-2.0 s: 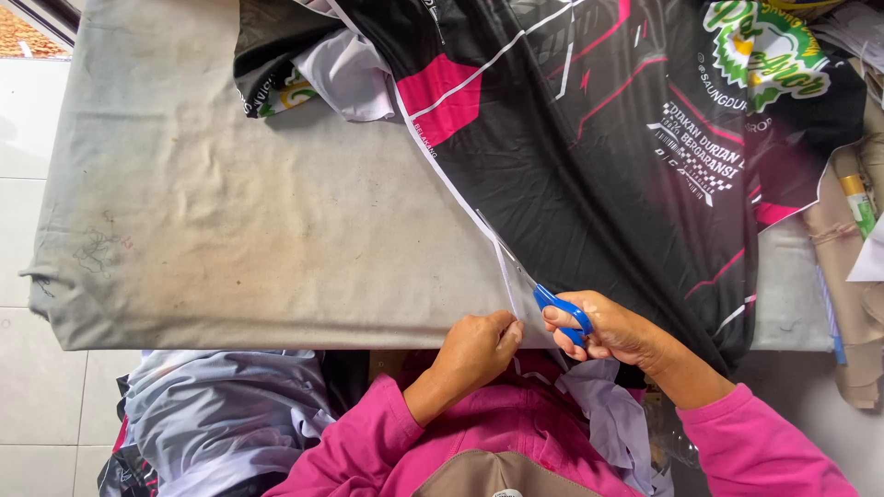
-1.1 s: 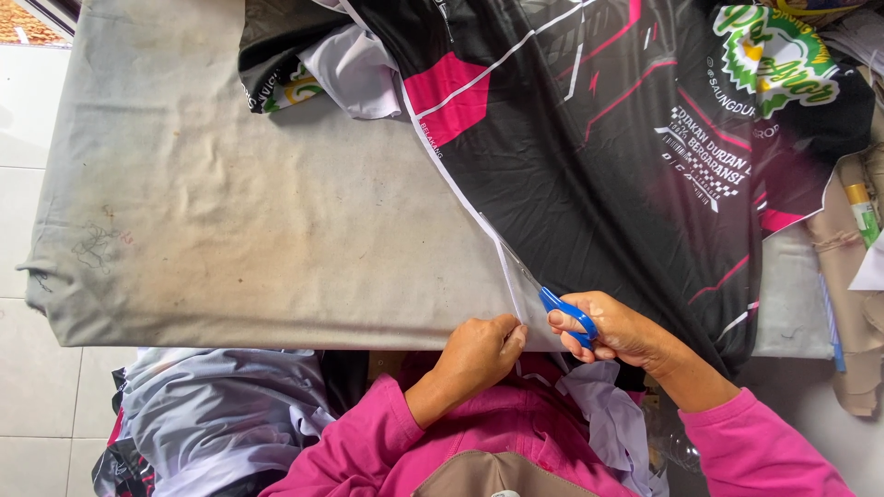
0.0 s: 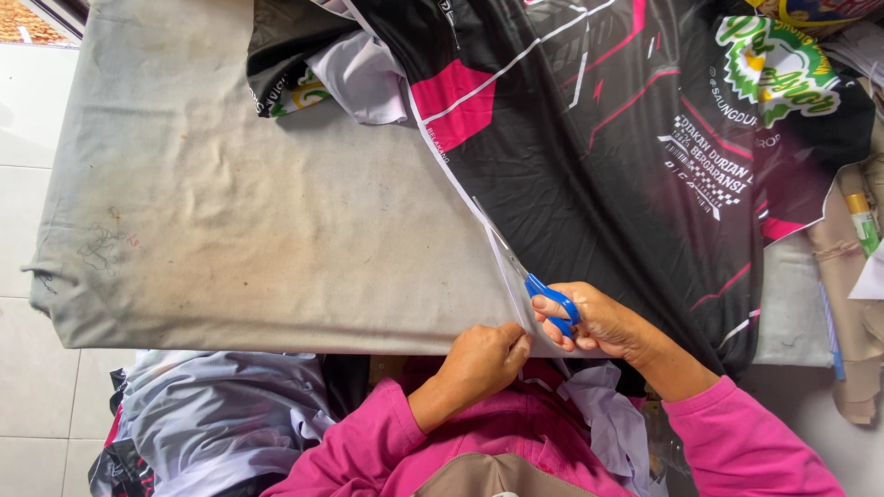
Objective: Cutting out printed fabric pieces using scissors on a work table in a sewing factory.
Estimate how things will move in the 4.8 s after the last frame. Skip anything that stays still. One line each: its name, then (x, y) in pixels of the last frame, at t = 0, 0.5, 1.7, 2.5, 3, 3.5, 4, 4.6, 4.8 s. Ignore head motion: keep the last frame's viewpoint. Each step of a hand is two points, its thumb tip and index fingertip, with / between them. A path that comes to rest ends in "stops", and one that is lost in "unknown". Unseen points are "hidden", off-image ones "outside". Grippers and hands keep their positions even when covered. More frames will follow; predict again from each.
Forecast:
blue-handled scissors: (530, 279) (529, 279) (525, 274) (510, 256) (505, 250) (499, 241) (495, 235) (489, 228) (488, 228)
thin white fabric strip: (508, 283) (507, 284) (505, 281) (499, 273) (496, 271) (492, 266) stops
right hand: (531, 296)/(541, 317) (529, 296)/(540, 315) (526, 298)/(537, 313) (512, 278)/(521, 299) (503, 271)/(515, 293) (499, 263)/(510, 284) (494, 259)/(508, 280) (488, 249)/(502, 269) (485, 251)/(503, 270)

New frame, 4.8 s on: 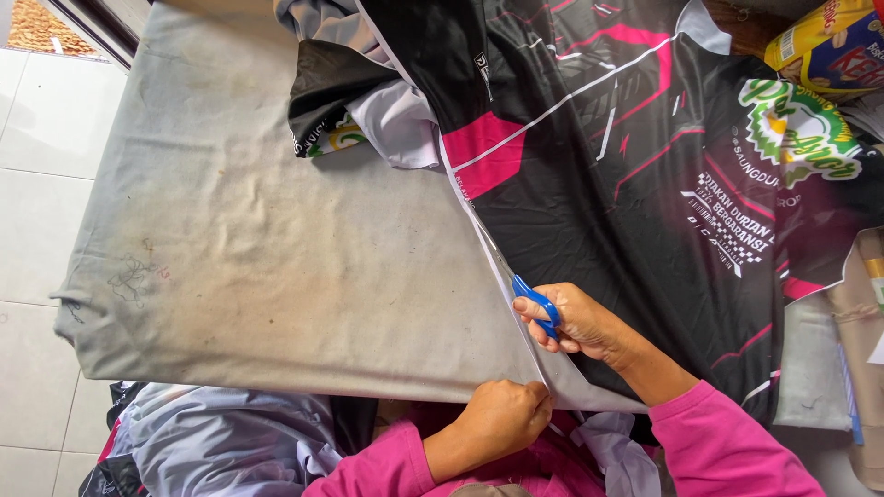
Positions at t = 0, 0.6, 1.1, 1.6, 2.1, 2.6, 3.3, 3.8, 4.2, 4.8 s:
blue-handled scissors: (517, 279) (512, 280) (708, 316) (771, 351) (773, 398) (622, 400) (619, 380) stops
black and pink printed jersey fabric: (615, 162) (615, 162) (615, 162) (625, 190) (652, 222) (638, 214) stops
thin white fabric strip: (512, 309) (509, 307) (495, 296) (526, 335) (537, 355) stops
left hand: (548, 401)/(530, 409) (548, 401)/(530, 410) (523, 364)/(512, 338) (573, 457)/(569, 460) (556, 346)/(547, 336) (551, 345)/(546, 344) (546, 345)/(545, 346) stops
right hand: (513, 303)/(529, 322) (508, 304)/(520, 324) (684, 359)/(725, 347) (764, 376)/(782, 382) (751, 435)/(746, 414) (631, 426)/(635, 443) (625, 412)/(643, 424) (622, 402)/(639, 416) (618, 405)/(641, 413) (627, 406)/(639, 420)

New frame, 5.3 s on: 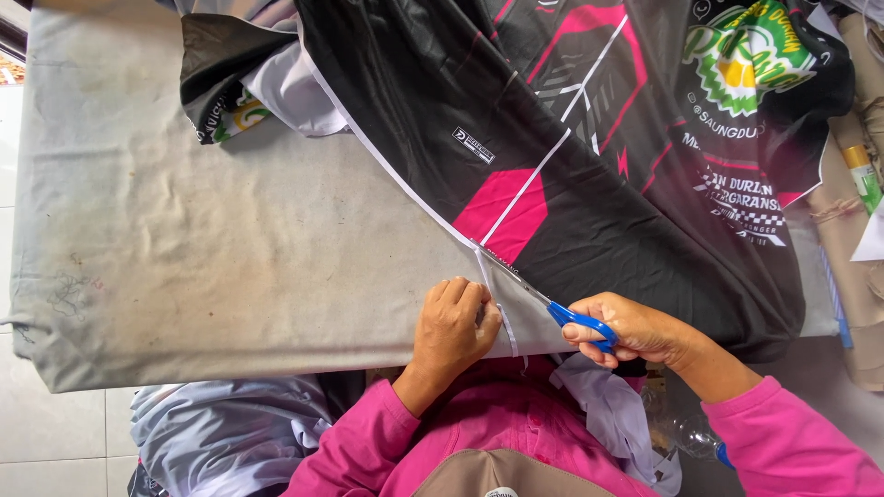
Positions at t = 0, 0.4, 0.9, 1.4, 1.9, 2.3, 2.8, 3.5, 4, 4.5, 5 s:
blue-handled scissors: (552, 306) (550, 305) (567, 317) (779, 289) outside (843, 277) (805, 287) (529, 414) (436, 418) (489, 400) (871, 347)
black and pink printed jersey fabric: (581, 142) (581, 142) (581, 142) (565, 137) (514, 160) (549, 176) (560, 169) (554, 171) (526, 187) (552, 171) (541, 172)
thin white fabric strip: (500, 311) (500, 311) (480, 305) (450, 312) (450, 312) (450, 312) (450, 312) (402, 315) (379, 362) hidden hidden
left hand: (488, 303)/(484, 305) (489, 303)/(484, 305) (470, 311)/(464, 309) (382, 139)/(374, 129) (292, 214)/(275, 200) (369, 224)/(401, 228) (463, 276)/(431, 246) (401, 344)/(403, 349) (363, 398)/(366, 406) (385, 439)/(384, 437) (364, 238)/(344, 249)
right hand: (559, 332)/(576, 345) (556, 333)/(574, 343) (573, 355)/(592, 357) (729, 325)/(755, 321) (852, 335)/outside (810, 290)/(822, 272) (801, 302)/(792, 297) (547, 459)/(522, 426) (478, 434)/(466, 430) (506, 427)/(504, 420) (813, 358)/(837, 355)

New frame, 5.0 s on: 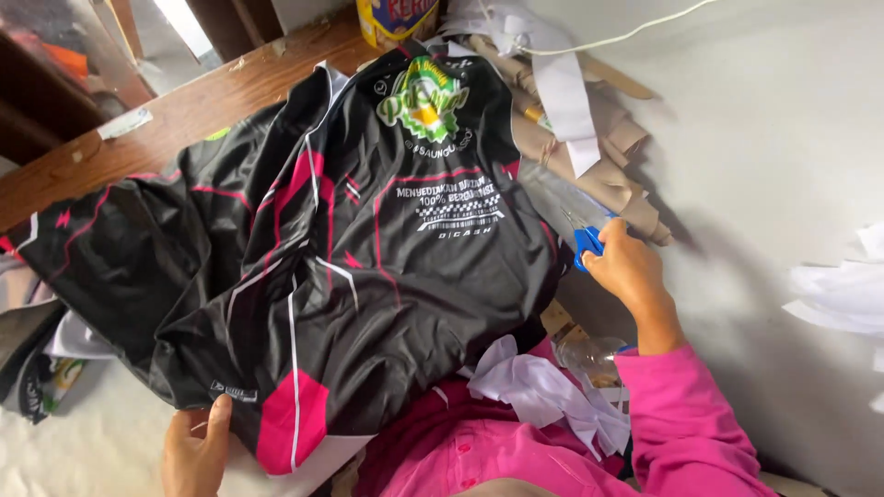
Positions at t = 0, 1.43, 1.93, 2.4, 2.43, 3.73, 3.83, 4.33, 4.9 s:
blue-handled scissors: (583, 235) hidden hidden (528, 236) stops
black and pink printed jersey fabric: (318, 262) (362, 262) (353, 273) outside outside (269, 212) (268, 215) (264, 239) (265, 263)
left hand: (224, 400)/(219, 420) (106, 343)/(138, 359) (36, 394)/(18, 359) outside outside (130, 433)/(104, 438) (138, 438)/(95, 445) outside (346, 359)/(331, 323)
right hand: (592, 255)/(608, 241) (586, 251)/(561, 229) (672, 215)/(648, 191) outside outside (461, 209)/(448, 207) (452, 220)/(447, 218) (501, 204)/(501, 205) (396, 301)/(390, 268)

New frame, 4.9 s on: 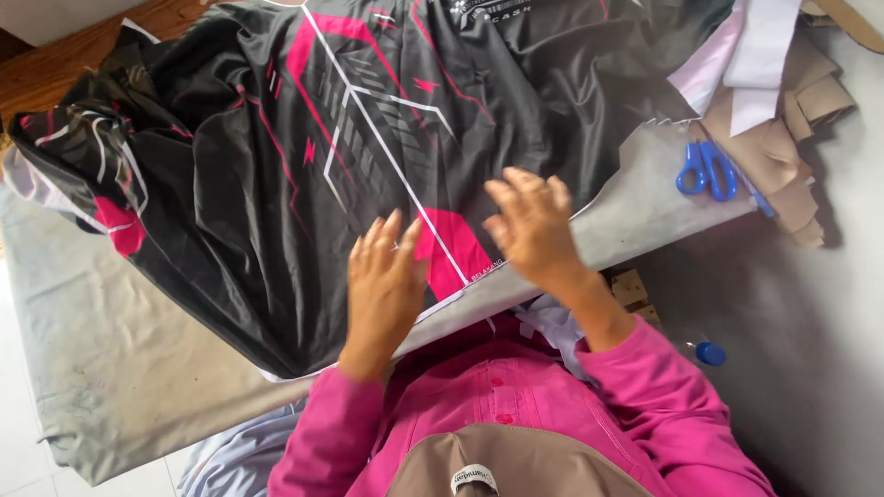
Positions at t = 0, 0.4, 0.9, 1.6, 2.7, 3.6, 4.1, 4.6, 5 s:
blue-handled scissors: (704, 160) (711, 153) (702, 219) (525, 352) (488, 341) (474, 320) (454, 297) (457, 302) (451, 295)
left hand: (424, 262)/(420, 222) (475, 276)/(461, 229) (457, 282)/(445, 238) (442, 278)/(432, 240) (433, 283)/(418, 244) stops
right hand: (487, 219)/(490, 183) (691, 166)/(702, 156) (727, 246)/(711, 252) (552, 384)/(546, 404) (500, 380)/(508, 393) (486, 354)/(506, 367) (475, 324)/(482, 343) (477, 334)/(485, 349) (473, 321)/(479, 340)

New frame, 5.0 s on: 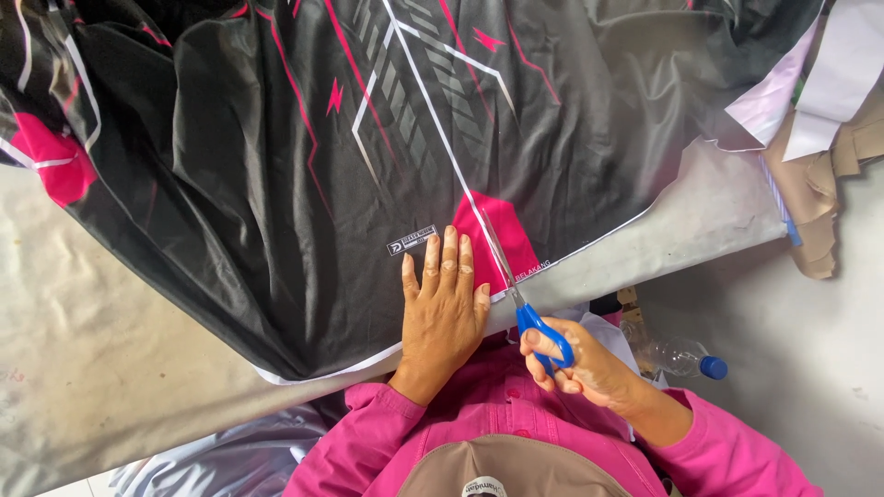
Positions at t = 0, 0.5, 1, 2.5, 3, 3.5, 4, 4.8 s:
blue-handled scissors: (524, 308) (515, 295) (505, 272) (484, 228) (475, 203) (468, 187) (462, 174) (502, 180)
left hand: (486, 286)/(468, 238) (482, 286)/(467, 240) (483, 288)/(467, 240) (484, 290)/(468, 241) (484, 291)/(468, 242) (483, 291)/(467, 242) (483, 292)/(467, 242) (462, 312)/(456, 269)
right hand: (526, 332)/(526, 352) (511, 316)/(518, 338) (504, 289)/(507, 315) (476, 240)/(484, 268) (469, 214)/(474, 247) (461, 195)/(469, 231) (453, 186)/(467, 216) (497, 212)/(515, 228)

